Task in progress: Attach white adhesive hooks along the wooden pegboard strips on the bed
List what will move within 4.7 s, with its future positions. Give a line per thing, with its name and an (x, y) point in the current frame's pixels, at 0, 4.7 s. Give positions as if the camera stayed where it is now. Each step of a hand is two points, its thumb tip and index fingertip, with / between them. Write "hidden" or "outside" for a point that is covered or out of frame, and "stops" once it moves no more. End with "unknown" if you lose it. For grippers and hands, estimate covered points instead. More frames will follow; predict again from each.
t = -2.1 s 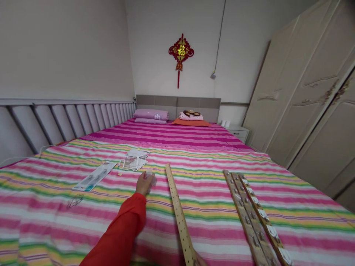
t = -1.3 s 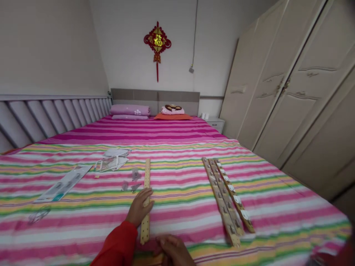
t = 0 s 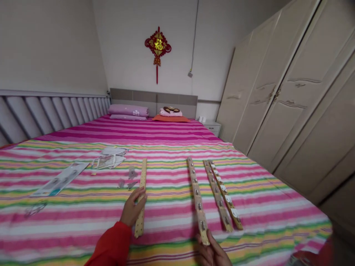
wooden pegboard strip: (196, 196) (150, 200)
left hand: (148, 195)/(146, 191) (126, 191)/(122, 183)
right hand: (207, 229)/(201, 238) (153, 231)/(146, 235)

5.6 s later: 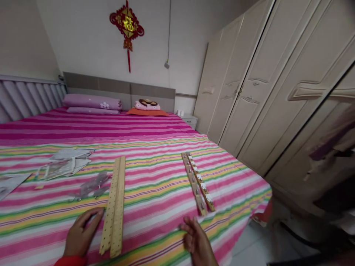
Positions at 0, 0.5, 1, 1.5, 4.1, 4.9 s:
wooden pegboard strip: (193, 183) (193, 183) (175, 182) (114, 192) (132, 197) (128, 195)
left hand: (102, 213)/(100, 213) (101, 214)/(100, 212) (101, 207)/(102, 206) (123, 194)/(114, 186) (96, 176)/(92, 173) (135, 209)/(133, 195)
right hand: (194, 217)/(185, 220) (204, 208)/(200, 210) (184, 211)/(183, 212) (116, 214)/(116, 217) (142, 225)/(136, 226) (134, 220)/(123, 228)

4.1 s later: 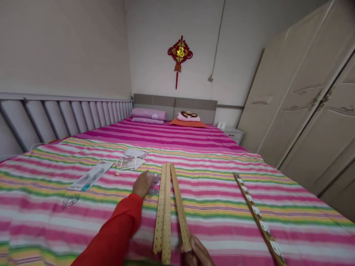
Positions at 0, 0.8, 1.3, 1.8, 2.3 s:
left hand: (152, 174)/(149, 171) (181, 218)/(179, 202) (177, 217)/(177, 202) stops
right hand: (192, 240)/(184, 238) (185, 231)/(172, 234) (206, 249)/(193, 251) (293, 259)/(286, 264) (278, 261)/(275, 265)

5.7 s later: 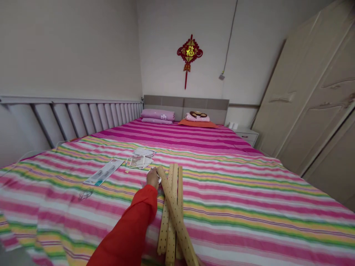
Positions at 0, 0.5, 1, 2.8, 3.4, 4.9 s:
wooden pegboard strip: hidden hidden (197, 215) (190, 208) stops

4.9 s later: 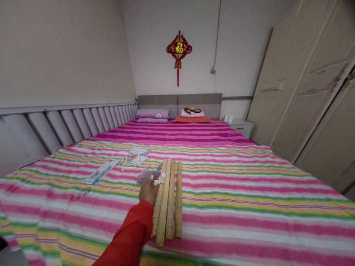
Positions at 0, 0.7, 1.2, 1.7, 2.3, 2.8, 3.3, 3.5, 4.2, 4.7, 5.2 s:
white adhesive hook: (152, 177) (167, 204) (177, 223) (179, 227) (180, 223) (181, 219) (177, 219) (180, 217) (180, 220) stops
left hand: (157, 183)/(156, 182) (163, 208)/(166, 207) (173, 229)/(177, 227) (179, 233)/(178, 223) (180, 226)/(177, 219) (174, 230)/(174, 224) (178, 217)/(175, 213) (181, 215)/(178, 211) (180, 212)/(180, 209) (177, 228)/(178, 218) (174, 227)/(177, 217)

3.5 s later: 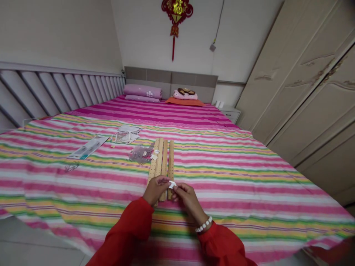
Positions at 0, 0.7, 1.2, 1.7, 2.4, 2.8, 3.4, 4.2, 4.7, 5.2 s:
left hand: (173, 183)/(170, 181) (172, 181)/(172, 179) (168, 194)/(169, 186) (166, 193)/(169, 186) (166, 191)/(169, 186) (165, 191)/(170, 187) (167, 194)/(169, 185) (168, 192)/(171, 188) (168, 193)/(172, 186) (173, 193)/(177, 186)
right hand: (174, 187)/(172, 188) (173, 184)/(176, 185) (172, 185)/(175, 187) (171, 186)/(174, 189) (173, 186)/(174, 188) (172, 186)/(174, 188) (172, 185)/(175, 188) (173, 185)/(175, 193) (174, 197)/(173, 206) (179, 188)/(180, 187)

